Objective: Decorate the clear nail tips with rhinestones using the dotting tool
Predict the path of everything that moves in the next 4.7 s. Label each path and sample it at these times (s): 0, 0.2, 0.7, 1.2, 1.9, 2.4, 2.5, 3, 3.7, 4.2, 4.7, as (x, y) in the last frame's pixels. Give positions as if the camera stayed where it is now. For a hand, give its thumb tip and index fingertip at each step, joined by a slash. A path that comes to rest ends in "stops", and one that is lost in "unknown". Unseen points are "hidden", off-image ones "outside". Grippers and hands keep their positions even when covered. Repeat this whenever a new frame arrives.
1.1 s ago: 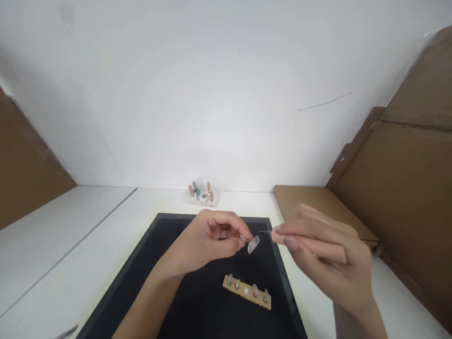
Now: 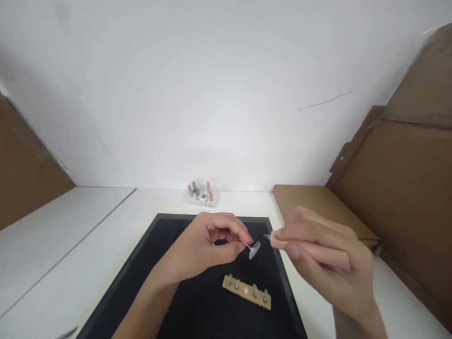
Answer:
pink-handled nail brush: (309, 250) (305, 260) (309, 250) (310, 271) (307, 265) (311, 250) (312, 264) (310, 246) (308, 248) (301, 249) (297, 252)
clear nail tip on metal peg: (254, 250) (253, 249) (253, 252) (255, 248) (254, 250) (252, 252) (252, 252) (252, 255) (246, 238) (244, 234) (245, 232)
left hand: (259, 248)/(267, 247) (259, 246)/(267, 248) (259, 247)/(267, 251) (260, 245)/(268, 248) (260, 245)/(266, 249) (257, 251)/(266, 252) (257, 251)/(266, 252) (256, 251)/(266, 253) (259, 239)/(259, 243) (257, 235)/(256, 239) (259, 233)/(258, 236)
right hand: (298, 244)/(292, 251) (295, 252)/(287, 258) (299, 244)/(291, 250) (296, 263)/(288, 268) (296, 259)/(287, 261) (296, 249)/(289, 251) (298, 261)/(291, 268) (299, 244)/(290, 246) (298, 252)/(296, 240) (298, 245)/(291, 248) (296, 249)/(284, 250)

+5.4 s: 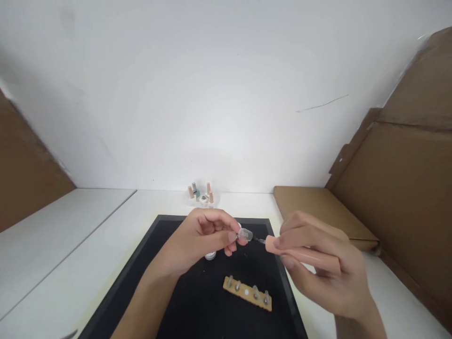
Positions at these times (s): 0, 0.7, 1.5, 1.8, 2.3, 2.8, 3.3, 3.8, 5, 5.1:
pink-handled nail brush: (300, 254) (301, 239) (294, 247) (301, 247) (300, 249) (292, 255) (297, 244) (300, 263) (301, 256) (303, 250)
clear nail tip on metal peg: (245, 234) (246, 244) stops
left hand: (258, 237)/(259, 239) (255, 242)/(258, 245) (253, 239)/(257, 240) (251, 240)/(256, 241) (252, 239)/(256, 241) (253, 239)/(257, 241) (253, 240)/(259, 242) stops
right hand: (299, 250)/(289, 253) (298, 237)/(294, 241) (292, 251)/(289, 248) (295, 248)/(292, 247) (297, 249)/(292, 247) (288, 259)/(284, 254) (294, 244)/(288, 244) (293, 260)/(286, 258) (297, 251)/(291, 254) (297, 246)/(291, 255)

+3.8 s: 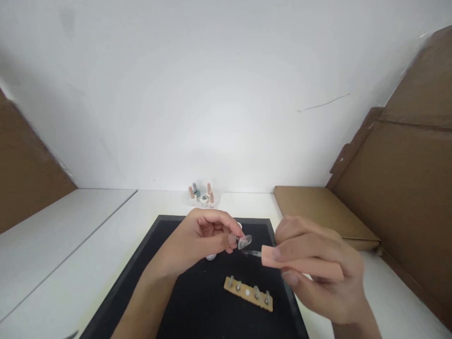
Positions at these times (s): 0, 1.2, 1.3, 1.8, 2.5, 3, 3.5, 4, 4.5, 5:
pink-handled nail brush: (300, 265) (301, 258) (303, 252) (305, 257) (298, 255) (302, 231) (315, 233) (317, 234) stops
clear nail tip on metal peg: (244, 242) (242, 246) (242, 245) (241, 244) (244, 245) (248, 234) (257, 272) (237, 305) (251, 298) (253, 294)
left hand: (251, 240)/(257, 241) (250, 242)/(257, 244) (250, 241)/(255, 242) (250, 241)/(255, 244) (252, 241)/(256, 243) (262, 238)/(263, 233) (278, 281)/(271, 271) (259, 312)/(254, 307) (266, 302)/(267, 305) (268, 295)/(269, 302)
right hand: (293, 262)/(286, 261) (297, 253)/(291, 255) (297, 248)/(291, 257) (300, 254)/(293, 258) (296, 253)/(289, 258) (305, 225)/(298, 228) (317, 227)/(311, 231) (319, 227)/(314, 232) (319, 227)/(316, 235) (322, 228)/(317, 234)

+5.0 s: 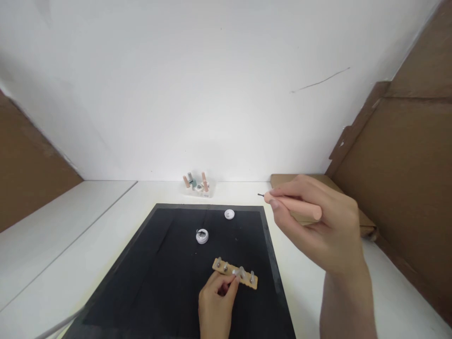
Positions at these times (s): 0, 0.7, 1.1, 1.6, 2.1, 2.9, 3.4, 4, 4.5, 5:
pink-handled nail brush: (292, 205) (291, 206) (291, 207) (290, 207) (288, 208) (291, 208) (289, 210) (287, 210) (282, 206) (278, 201)
clear nail tip on metal peg: (242, 271) (242, 271) (242, 271) (242, 271) (242, 271) (247, 280) (250, 285) (249, 291) (203, 267) (182, 218)
wooden nail tip stand: (235, 273) (235, 273) (235, 273) (235, 273) (235, 273) (239, 280) (240, 286) (238, 285) stops
left hand: (253, 274)/(256, 281) (249, 272)/(253, 284) (250, 273)/(255, 283) (249, 275)/(254, 284) (254, 286)/(259, 287) (262, 287)/(266, 277) (262, 290)/(267, 285) (259, 292)/(268, 293) (228, 273)/(232, 269) (208, 219)/(210, 219)
right hand: (293, 199)/(288, 206) (291, 200)/(286, 208) (289, 202)/(286, 208) (289, 203)/(286, 210) (287, 202)/(285, 209) (290, 202)/(288, 209) (289, 204)/(287, 211) (288, 206)/(285, 213) (285, 201)/(284, 208) (283, 195)/(282, 204)

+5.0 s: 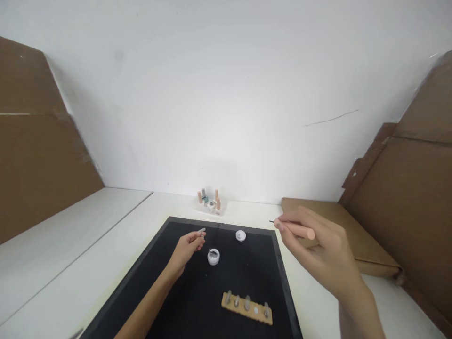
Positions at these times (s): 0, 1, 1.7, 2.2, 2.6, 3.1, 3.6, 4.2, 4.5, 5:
pink-handled nail brush: (294, 229) (282, 221) (281, 221) (281, 222) (282, 222) (282, 221) (281, 223) (295, 240) (299, 249) (291, 245)
clear nail tip on metal peg: (202, 232) (205, 241) (203, 241) (204, 245) (201, 244) (200, 245) hidden hidden hidden hidden
small white gel jar: (213, 257) (213, 257) (213, 257) (213, 257) (213, 257) (213, 257) (216, 255) (238, 237) stops
left hand: (224, 236)/(225, 236) (223, 245)/(226, 241) (224, 243)/(226, 244) (215, 248)/(221, 243) (214, 249)/(220, 243) (208, 250)/(215, 234) (226, 261)/(233, 237) (249, 252)/(247, 221) (252, 251)/(260, 225) (244, 243)/(259, 219)
right hand: (298, 224)/(297, 231) (287, 219)/(286, 225) (286, 218)/(285, 224) (286, 219)/(286, 227) (286, 219)/(285, 225) (288, 219)/(288, 225) (287, 220)/(286, 227) (291, 235)/(286, 240) (293, 244)/(282, 242) (286, 241)/(278, 232)

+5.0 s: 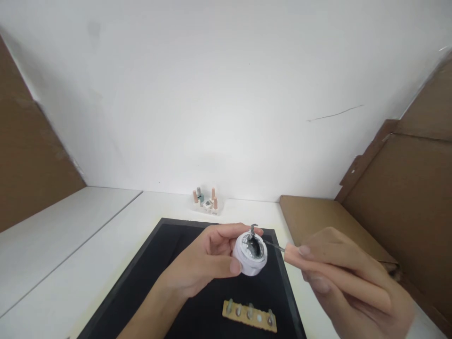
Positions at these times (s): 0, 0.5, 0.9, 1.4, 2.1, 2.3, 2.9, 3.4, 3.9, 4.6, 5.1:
pink-handled nail brush: (335, 278) (334, 280) (339, 282) (323, 279) (306, 275) (309, 279) (305, 278) (299, 263) (292, 252) (299, 243) (297, 259)
left hand: (265, 272)/(278, 233) (268, 281)/(277, 232) (267, 279)/(265, 230) (272, 274)/(265, 237) (270, 255)/(274, 231) (272, 248)/(277, 233) (273, 248)/(282, 243) (272, 250)/(282, 245) (273, 248)/(283, 246) stops
right hand: (323, 268)/(313, 258) (317, 269)/(310, 264) (318, 269)/(314, 260) (312, 269)/(303, 263) (306, 265)/(292, 262) (308, 266)/(295, 269) (300, 271)/(293, 277) (297, 269)/(293, 277) (297, 250)/(291, 274) (309, 233)/(299, 259) (295, 265)/(293, 276)

